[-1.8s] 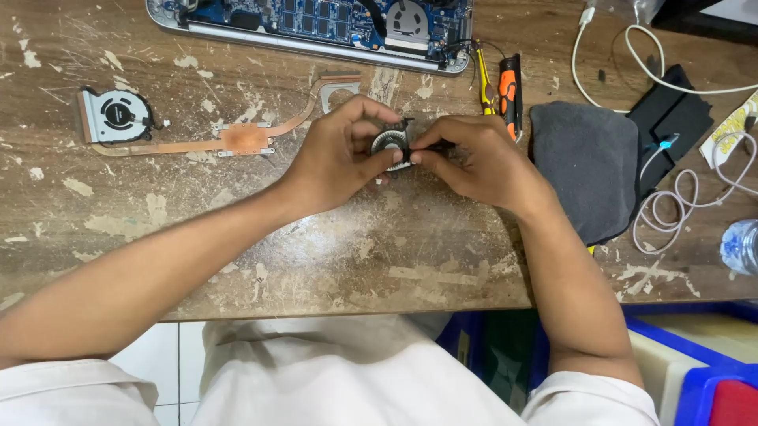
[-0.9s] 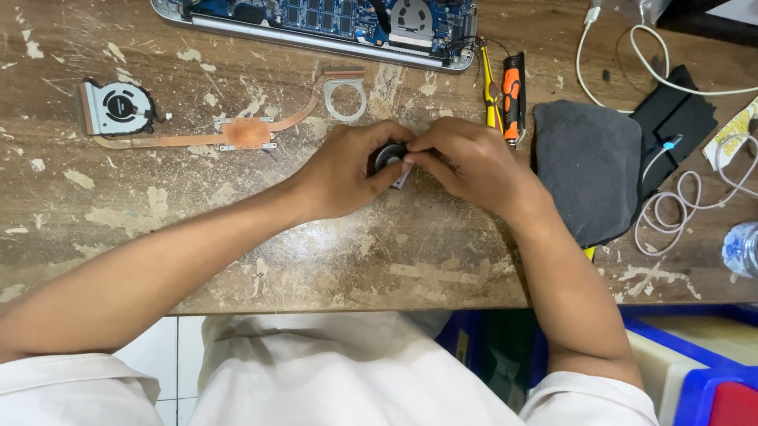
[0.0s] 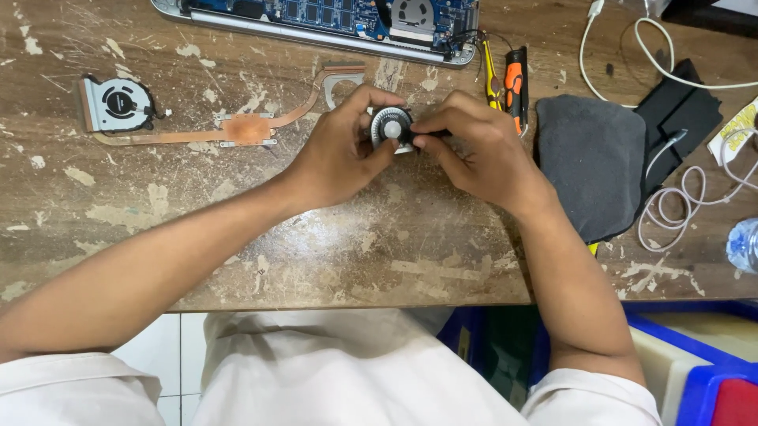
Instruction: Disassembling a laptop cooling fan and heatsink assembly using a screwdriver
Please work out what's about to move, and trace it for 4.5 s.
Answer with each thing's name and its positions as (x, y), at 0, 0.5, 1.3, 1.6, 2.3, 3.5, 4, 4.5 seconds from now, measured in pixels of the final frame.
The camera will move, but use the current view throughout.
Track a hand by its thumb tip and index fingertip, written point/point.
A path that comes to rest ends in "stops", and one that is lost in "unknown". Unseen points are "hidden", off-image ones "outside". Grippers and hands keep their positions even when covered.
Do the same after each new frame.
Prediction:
laptop cooling fan with exposed blades: (392, 130) (393, 139) (394, 130) (395, 127) (393, 148) (389, 134) (389, 133) (390, 143)
left hand: (388, 145)/(398, 107) (399, 162)/(412, 123) (384, 153)/(409, 111) (381, 148)/(409, 107) (403, 159)/(419, 124) (398, 152)/(403, 125) (392, 150)/(407, 116) (397, 155)/(412, 132)
right hand: (415, 140)/(411, 133) (415, 135)/(408, 130) (415, 146)/(408, 143) (414, 148)/(409, 145) (409, 140)/(397, 131) (414, 128)/(410, 117) (420, 136)/(412, 130) (415, 137)/(407, 132)

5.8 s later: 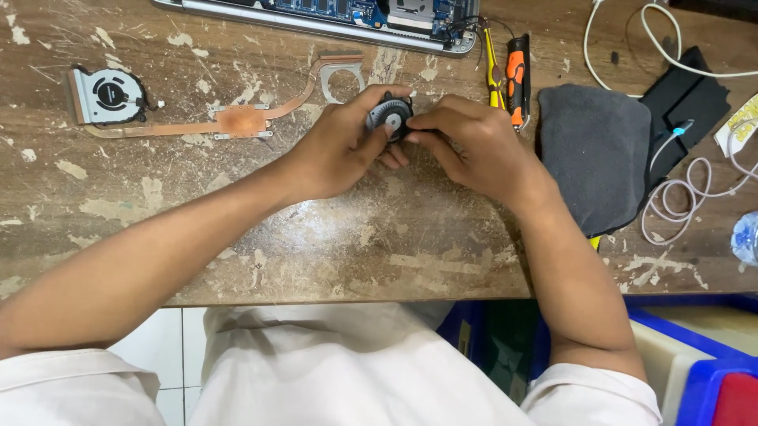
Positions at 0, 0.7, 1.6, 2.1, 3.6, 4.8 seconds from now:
laptop cooling fan with exposed blades: (391, 120) (390, 124) (372, 120) (365, 113) stops
small black brush: (426, 131) (425, 133) (414, 113) (405, 110) (402, 112) (396, 103)
left hand: (385, 135)/(408, 102) (393, 141)/(408, 88) (379, 139)/(383, 98) (369, 134)/(378, 98) (365, 134)/(384, 82) (369, 131)/(384, 86)
right hand: (413, 132)/(407, 128) (420, 138)/(410, 131) (402, 130)/(404, 121) (401, 123)/(391, 109) (392, 117)/(384, 116) (379, 110)/(379, 105)

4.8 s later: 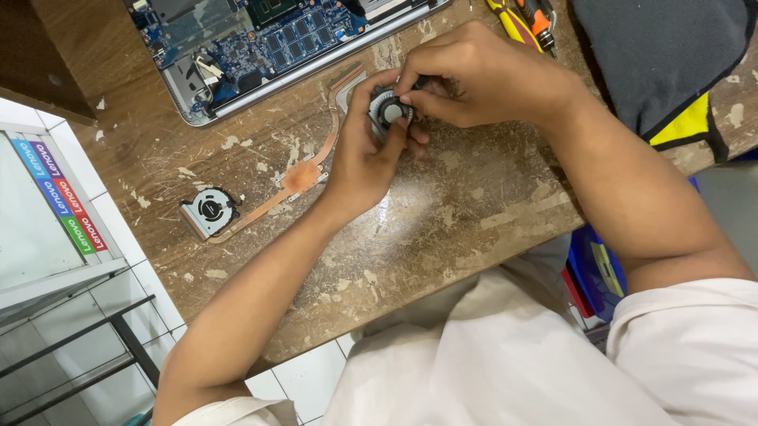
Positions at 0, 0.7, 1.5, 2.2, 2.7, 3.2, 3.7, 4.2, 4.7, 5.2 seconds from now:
small black brush: (417, 85) (423, 91) (423, 66) (420, 75) (424, 80) (420, 66) (429, 92) (417, 67) (413, 68) (410, 72)
left hand: (406, 123)/(398, 76) (375, 95)/(385, 100) (387, 110)/(387, 82) (374, 99)/(374, 95) (376, 101)/(376, 97) (390, 115)/(382, 97) (378, 102)/(373, 88) (396, 109)/(393, 75) (411, 120)/(396, 78) (390, 106)/(373, 74)
right hand: (405, 101)/(404, 97) (408, 108)/(410, 104) (413, 81)/(412, 76) (408, 92)/(410, 88) (411, 94)/(413, 93) (403, 82)/(409, 73) (413, 109)/(413, 108) (404, 89)/(406, 72) (402, 80)/(406, 74) (403, 79)/(405, 76)

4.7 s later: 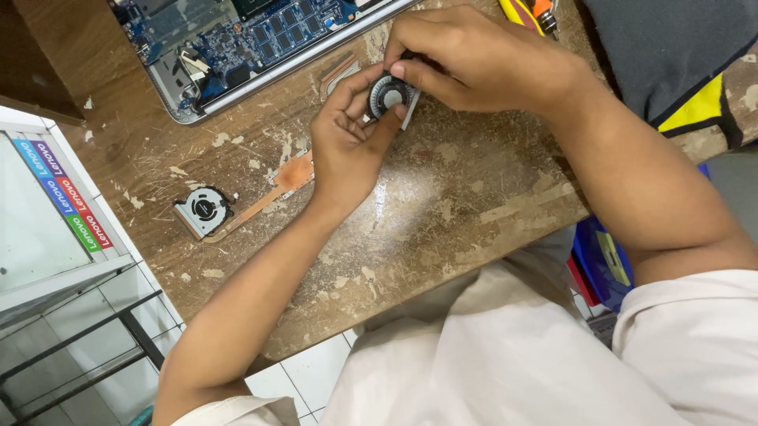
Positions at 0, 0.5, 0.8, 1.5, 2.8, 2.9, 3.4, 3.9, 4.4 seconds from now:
laptop cooling fan with exposed blades: (393, 99) (379, 91) (363, 89) (382, 89) (378, 94) (380, 93) (383, 96) (387, 93) (382, 100)
small black brush: (405, 57) (402, 61) (393, 69) (400, 48) (404, 59) (405, 55) (412, 62) (402, 55) (415, 70)
left hand: (405, 111)/(388, 67) (383, 97)/(364, 64) (358, 86)/(341, 71) (386, 97)/(366, 56) (361, 88)/(357, 71) (364, 89)/(365, 68) (368, 94)/(369, 70) (380, 102)/(370, 60) (368, 90)/(367, 65)
right hand: (395, 69)/(398, 63) (396, 69)/(397, 66) (387, 78)/(393, 76) (392, 61)/(390, 52) (396, 77)/(395, 68) (394, 70)/(394, 61) (410, 76)/(404, 73) (390, 67)/(394, 61) (407, 91)/(405, 85)

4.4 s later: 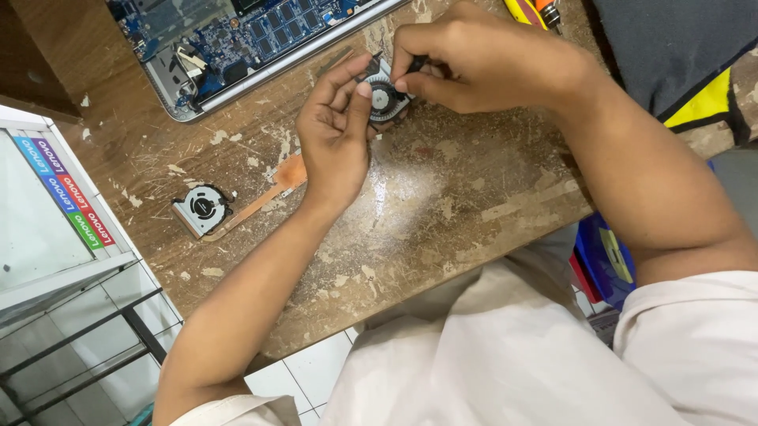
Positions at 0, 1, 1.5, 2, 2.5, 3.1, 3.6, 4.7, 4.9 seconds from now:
laptop cooling fan with exposed blades: (381, 96) (391, 116) (388, 122) (385, 120) (387, 121) (386, 124) (387, 129) (378, 86) (379, 85)
left hand: (367, 86)/(365, 59) (385, 97)/(396, 82) (384, 90)/(386, 91) (372, 85)/(372, 86) (387, 91)/(389, 81) (381, 88)/(388, 93) (377, 87)/(387, 84) (381, 90)/(360, 62) (384, 88)/(359, 61)
right hand: (406, 86)/(404, 80) (403, 74)/(397, 64) (395, 76)/(397, 72) (397, 76)/(403, 64) (399, 78)/(406, 72) (403, 80)/(407, 70) (404, 80)/(392, 64) (426, 83)/(415, 77) (423, 84)/(412, 80)

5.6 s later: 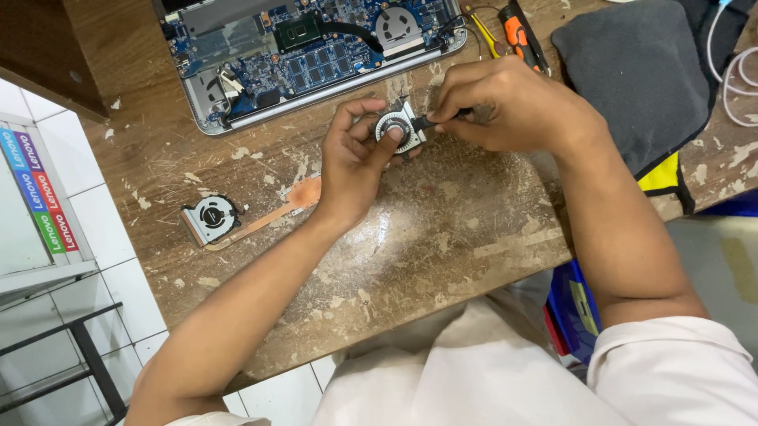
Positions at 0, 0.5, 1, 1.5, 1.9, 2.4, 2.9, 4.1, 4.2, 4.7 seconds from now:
small black brush: (439, 117) (437, 117) (435, 114) (436, 120) (441, 124) (442, 128) (442, 126) (439, 126) (438, 129) (434, 134)
left hand: (400, 131)/(385, 109) (405, 137)/(395, 114) (412, 145)/(403, 115) (407, 139)/(400, 114) (401, 135)/(399, 113) (410, 149)/(398, 110) (406, 149)/(399, 105) (403, 150)/(399, 100) stops
right hand: (444, 127)/(435, 125) (441, 122)/(433, 124) (434, 120)/(424, 115) (437, 122)/(427, 121) (435, 141)/(427, 131) (439, 142)/(428, 137) (435, 143)/(426, 136) (429, 140)/(423, 132) (425, 142)/(422, 135) (426, 146)/(416, 144)

